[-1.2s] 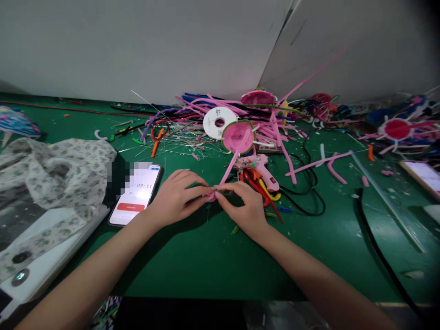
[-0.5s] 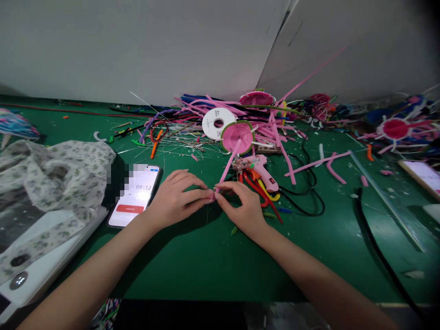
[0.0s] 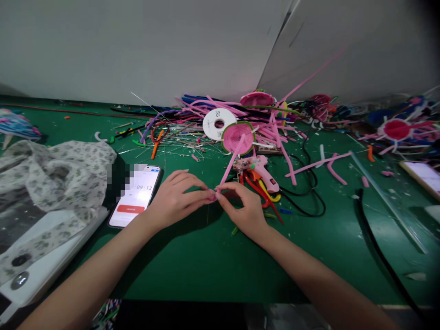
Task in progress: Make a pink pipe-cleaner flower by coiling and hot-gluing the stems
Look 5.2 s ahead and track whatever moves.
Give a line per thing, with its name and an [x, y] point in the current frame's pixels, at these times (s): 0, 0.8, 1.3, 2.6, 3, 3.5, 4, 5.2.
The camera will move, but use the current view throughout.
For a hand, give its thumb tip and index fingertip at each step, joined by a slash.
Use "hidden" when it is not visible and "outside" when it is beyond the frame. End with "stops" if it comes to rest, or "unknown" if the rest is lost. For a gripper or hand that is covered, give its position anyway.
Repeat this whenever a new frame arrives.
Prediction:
right hand: [219, 195]/[217, 190] [219, 197]/[216, 192] [221, 197]/[216, 196] [214, 208]/[212, 192] [215, 208]/[211, 191] [212, 209]/[210, 190] [209, 214]/[208, 189] [220, 210]/[211, 189]

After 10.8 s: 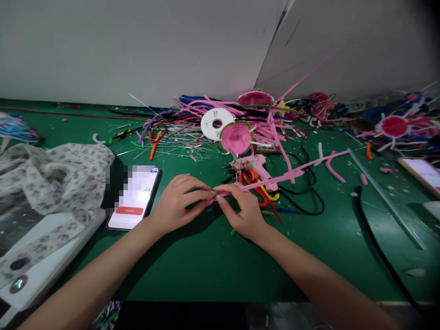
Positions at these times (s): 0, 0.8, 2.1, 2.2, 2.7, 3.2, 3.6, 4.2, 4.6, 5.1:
left hand: [208, 201]/[213, 197] [207, 203]/[212, 198] [209, 204]/[213, 197] [208, 206]/[213, 197] [204, 203]/[212, 192] [201, 194]/[209, 190] [202, 194]/[209, 187] [201, 193]/[210, 190] [202, 196]/[210, 193] [206, 198]/[210, 194]

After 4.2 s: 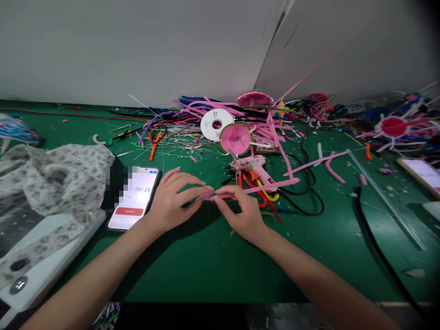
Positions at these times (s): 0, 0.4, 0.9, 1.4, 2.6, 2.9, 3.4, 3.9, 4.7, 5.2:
right hand: [217, 200]/[215, 193] [216, 200]/[215, 195] [218, 197]/[219, 188] [220, 191]/[230, 175] [215, 190]/[217, 179] [215, 191]/[212, 181] [217, 193]/[213, 174] [217, 193]/[214, 175] [219, 194]/[217, 177] [219, 195]/[216, 179]

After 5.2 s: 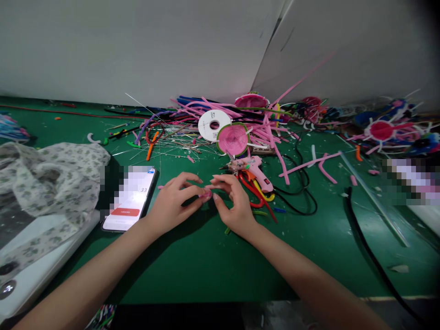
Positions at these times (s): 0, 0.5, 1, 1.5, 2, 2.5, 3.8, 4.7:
pink pipe-cleaner coil with tail: [206, 192] [211, 195] [210, 197] [209, 198] [207, 197] [207, 197] [198, 182] [200, 184]
pink hot glue gun: [255, 169] [255, 169] [255, 169] [255, 169] [253, 167] [253, 167] [277, 155] [261, 165]
left hand: [204, 198]/[206, 195] [204, 198]/[208, 194] [204, 203]/[209, 193] [202, 206]/[208, 195] [200, 203]/[209, 193] [200, 204]/[209, 194] [196, 180]/[200, 183] [197, 188]/[203, 186]
right hand: [216, 195]/[213, 179] [220, 195]/[216, 177] [228, 195]/[213, 189] [228, 198]/[214, 190] [253, 175]/[256, 159] [244, 180]/[255, 160] [267, 165]/[285, 151] [252, 184]/[273, 163]

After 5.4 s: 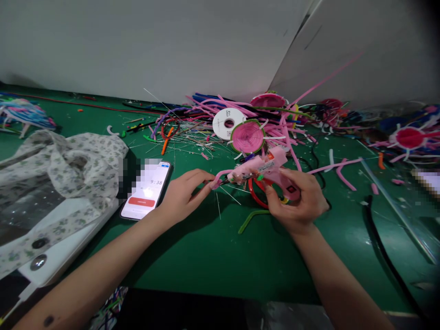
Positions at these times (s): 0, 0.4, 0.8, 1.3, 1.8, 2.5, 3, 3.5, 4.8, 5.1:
pink pipe-cleaner coil with tail: [216, 181] [216, 181] [217, 181] [216, 180] [216, 180] [216, 180] [216, 180] [216, 173] [220, 203] [219, 204]
pink hot glue gun: [269, 168] [269, 168] [269, 168] [270, 168] [274, 165] [271, 166] [276, 163] [279, 164] [279, 168] [279, 168]
left hand: [213, 184]/[218, 182] [213, 184]/[218, 183] [214, 184]/[217, 183] [213, 184]/[217, 182] [212, 184]/[216, 182] [213, 184]/[217, 182] [213, 184]/[217, 182] [204, 179]/[206, 174] [213, 207]/[219, 200] [214, 208]/[220, 201]
right hand: [266, 186]/[277, 173] [268, 185]/[278, 172] [269, 186]/[277, 174] [270, 182]/[279, 172] [269, 181]/[283, 170] [268, 181]/[279, 170] [269, 181]/[284, 168] [275, 178]/[290, 159] [229, 197]/[240, 215] [227, 199]/[231, 210]

